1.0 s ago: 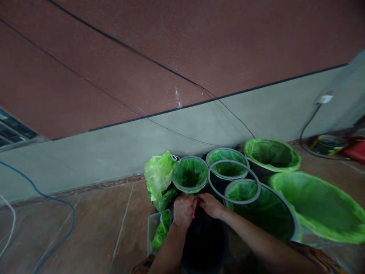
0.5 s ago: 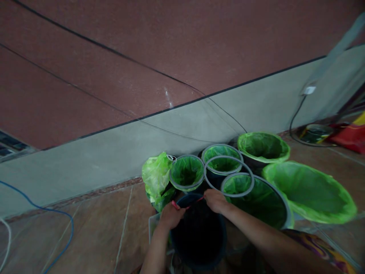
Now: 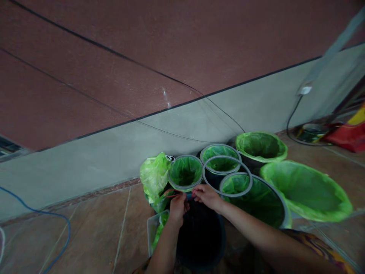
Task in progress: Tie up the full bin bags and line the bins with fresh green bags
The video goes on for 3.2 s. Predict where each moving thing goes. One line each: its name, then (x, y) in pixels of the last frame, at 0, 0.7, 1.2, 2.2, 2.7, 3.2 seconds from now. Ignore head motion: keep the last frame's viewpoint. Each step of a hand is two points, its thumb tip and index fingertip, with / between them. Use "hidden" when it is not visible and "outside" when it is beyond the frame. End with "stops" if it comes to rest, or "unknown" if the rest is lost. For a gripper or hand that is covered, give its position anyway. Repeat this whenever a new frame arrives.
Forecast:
left hand: (189, 194)/(188, 199) (196, 200)/(198, 204) (190, 197)/(191, 203) (194, 202)/(194, 204) (190, 205)/(189, 204) (190, 203)/(193, 203)
right hand: (195, 193)/(191, 196) (197, 197)/(192, 183) (197, 208)/(196, 209) (196, 204)/(190, 205) (195, 206)/(194, 209) (196, 201)/(190, 205)

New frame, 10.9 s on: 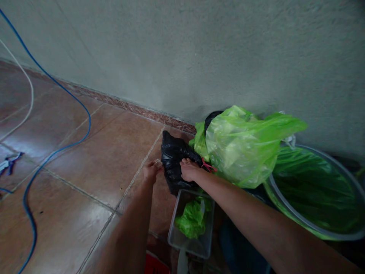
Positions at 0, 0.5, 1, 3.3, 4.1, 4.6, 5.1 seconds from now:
fresh green bin liner: (192, 218) (192, 218) (192, 218) (200, 223) hidden hidden hidden
left hand: (161, 161)/(159, 162) (168, 163)/(168, 164) (162, 170)/(159, 170) (207, 222)/(196, 194) unknown
right hand: (183, 175)/(180, 167) (172, 161)/(170, 163) (177, 159)/(176, 162) (211, 210)/(200, 202) unknown

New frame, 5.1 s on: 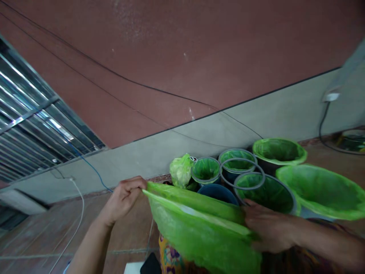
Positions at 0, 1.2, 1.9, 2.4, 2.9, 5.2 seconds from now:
fresh green bin liner: (202, 228) (217, 224) (212, 240) (203, 216) (212, 227) (214, 206)
left hand: (144, 187)/(146, 197) (175, 220)/(184, 209) (186, 222)/(194, 217) (155, 205)/(157, 195) (167, 216)/(170, 209) (197, 199)/(199, 201)
right hand: (258, 251)/(249, 236) (273, 257)/(261, 251) (220, 200)/(217, 201) (256, 176)/(244, 162) (271, 218)/(255, 205) (226, 202)/(223, 201)

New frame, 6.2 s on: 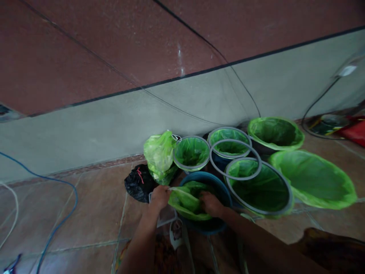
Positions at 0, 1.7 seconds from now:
fresh green bin liner: (189, 201) (202, 203)
left hand: (169, 191)/(169, 197) (186, 178)/(186, 176)
right hand: (203, 204)/(201, 206) (214, 177)/(215, 180)

